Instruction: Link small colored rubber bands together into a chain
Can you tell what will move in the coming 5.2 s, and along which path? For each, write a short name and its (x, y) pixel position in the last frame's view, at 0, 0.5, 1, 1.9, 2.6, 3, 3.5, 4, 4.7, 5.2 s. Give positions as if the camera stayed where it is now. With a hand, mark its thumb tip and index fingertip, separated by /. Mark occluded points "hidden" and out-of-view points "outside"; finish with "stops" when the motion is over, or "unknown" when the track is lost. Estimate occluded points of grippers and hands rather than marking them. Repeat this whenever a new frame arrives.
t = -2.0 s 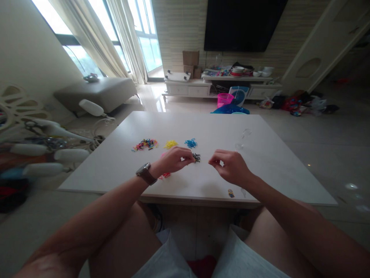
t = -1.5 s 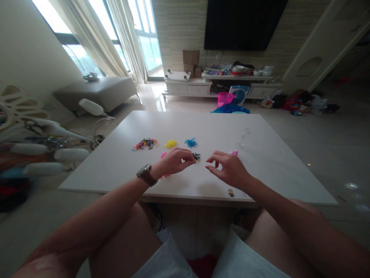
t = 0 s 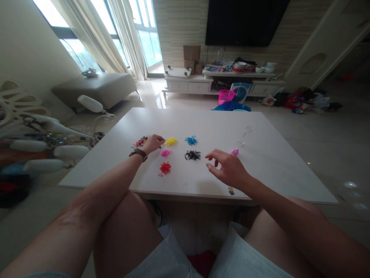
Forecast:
yellow rubber band: hidden hidden hidden (187, 156) (195, 162) (190, 153) (193, 154) (193, 155) (194, 153) (176, 140)
left hand: (165, 142)/(165, 144) (152, 142)/(151, 141) (151, 149)/(150, 148) (187, 157)/(187, 155) (195, 163)/(193, 162) (188, 154)/(186, 154) (192, 157)/(190, 157) (192, 157)/(191, 157) (189, 154)/(188, 155) (176, 142)/(175, 143)
right hand: (208, 164)/(206, 160) (210, 165)/(208, 163) (208, 167)/(207, 167) (199, 167)/(200, 168) (195, 163)/(195, 165) (200, 156)/(200, 158) (196, 154)/(196, 155) (195, 155)/(194, 158) (199, 154)/(199, 156) (205, 144)/(204, 146)

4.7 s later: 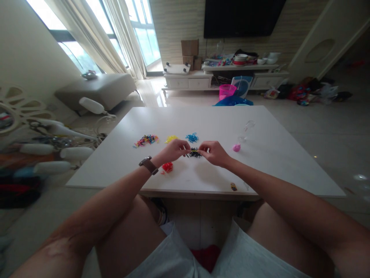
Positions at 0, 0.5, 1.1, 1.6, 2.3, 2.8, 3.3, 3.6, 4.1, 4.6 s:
yellow rubber band: (194, 150) (177, 138) (166, 137) hidden hidden hidden hidden hidden hidden hidden
blue rubber band: hidden hidden hidden hidden hidden hidden (156, 142) (187, 150) (197, 150) (196, 152)
left hand: (190, 151)/(189, 152) (176, 139)/(175, 140) (166, 137)/(165, 140) (150, 145)/(151, 142) (140, 150)/(140, 145) (140, 151)/(138, 146) (158, 144)/(156, 140) (188, 151)/(187, 146) (198, 154)/(197, 149) (197, 154)/(193, 152)
right hand: (200, 150)/(199, 153) (205, 141)/(204, 143) (207, 152)/(205, 151) (208, 155)/(207, 155) (208, 156)/(207, 158) (207, 158)/(206, 159) (205, 158)/(205, 161) (196, 159)/(197, 159) (198, 152)/(198, 155) (199, 153)/(199, 157)

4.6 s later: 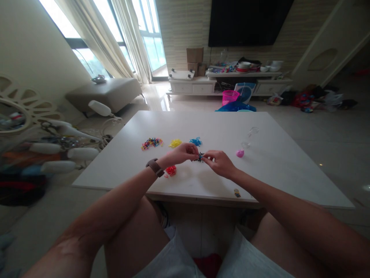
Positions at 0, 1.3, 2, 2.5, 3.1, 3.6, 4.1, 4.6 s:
blue rubber band: (201, 157) (206, 153) (199, 138) hidden hidden hidden hidden hidden
pink rubber band: hidden hidden hidden hidden (147, 144) (169, 152) hidden hidden
left hand: (201, 158)/(197, 156) (180, 152)/(180, 155) (143, 150)/(143, 148) (145, 150)/(145, 150) (148, 143)/(147, 144) (167, 153)/(169, 153) (164, 150)/(166, 149) (148, 150)/(147, 150)
right hand: (203, 158)/(202, 162) (206, 152)/(205, 155) (201, 137)/(200, 137) (203, 140)/(201, 140) (201, 141)/(200, 142) stops

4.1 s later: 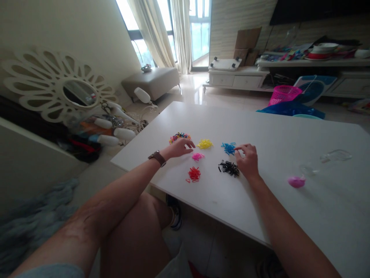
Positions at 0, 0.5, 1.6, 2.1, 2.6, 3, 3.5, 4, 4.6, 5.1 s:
yellow rubber band: hidden hidden hidden (174, 141) (207, 154) (215, 156) (216, 155) (212, 153) (199, 143) (201, 141)
left hand: (192, 150)/(194, 149) (175, 145)/(175, 144) (174, 146)/(175, 145) (175, 143)/(175, 142) (206, 154)/(208, 153) (213, 155)/(216, 153) (213, 154)/(213, 157) (208, 152)/(209, 154) (197, 144)/(197, 145) (199, 141)/(199, 143)
right hand: (237, 150)/(234, 150) (236, 150)/(233, 150) (237, 150)/(233, 150) (236, 151)/(233, 151) (215, 160)/(213, 157) (220, 157)/(217, 160) (222, 157)/(220, 160) stops

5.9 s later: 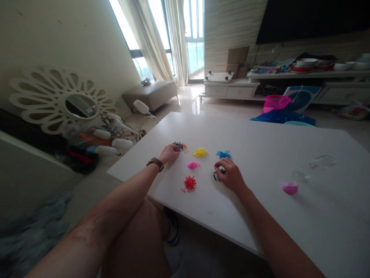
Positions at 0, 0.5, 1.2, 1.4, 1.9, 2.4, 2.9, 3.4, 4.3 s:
blue rubber band: hidden (179, 152) (208, 164) (211, 165) (210, 164) (210, 163) (210, 163) (212, 164) (209, 161)
left hand: (177, 154)/(180, 152) (178, 154)/(180, 153) (206, 164)/(206, 166) (210, 166)/(210, 168) (207, 164)/(208, 164) (207, 163)/(207, 165) (205, 162)/(205, 164) (208, 164)/(207, 166) (205, 161)/(204, 163)

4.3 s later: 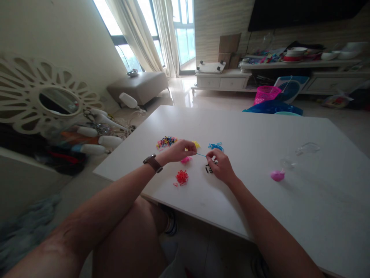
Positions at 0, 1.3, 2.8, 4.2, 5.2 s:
blue rubber band: (201, 154) (222, 149) hidden hidden hidden
yellow rubber band: hidden hidden (160, 148) (172, 154) (193, 159)
left hand: (196, 154)/(196, 156) (160, 150)/(159, 150) (158, 150)/(159, 148) (172, 153)/(172, 154) (192, 158)/(193, 160)
right hand: (208, 157)/(207, 160) (223, 147)/(224, 148) (224, 150)/(223, 149) (224, 150)/(222, 150) (200, 161)/(199, 161)

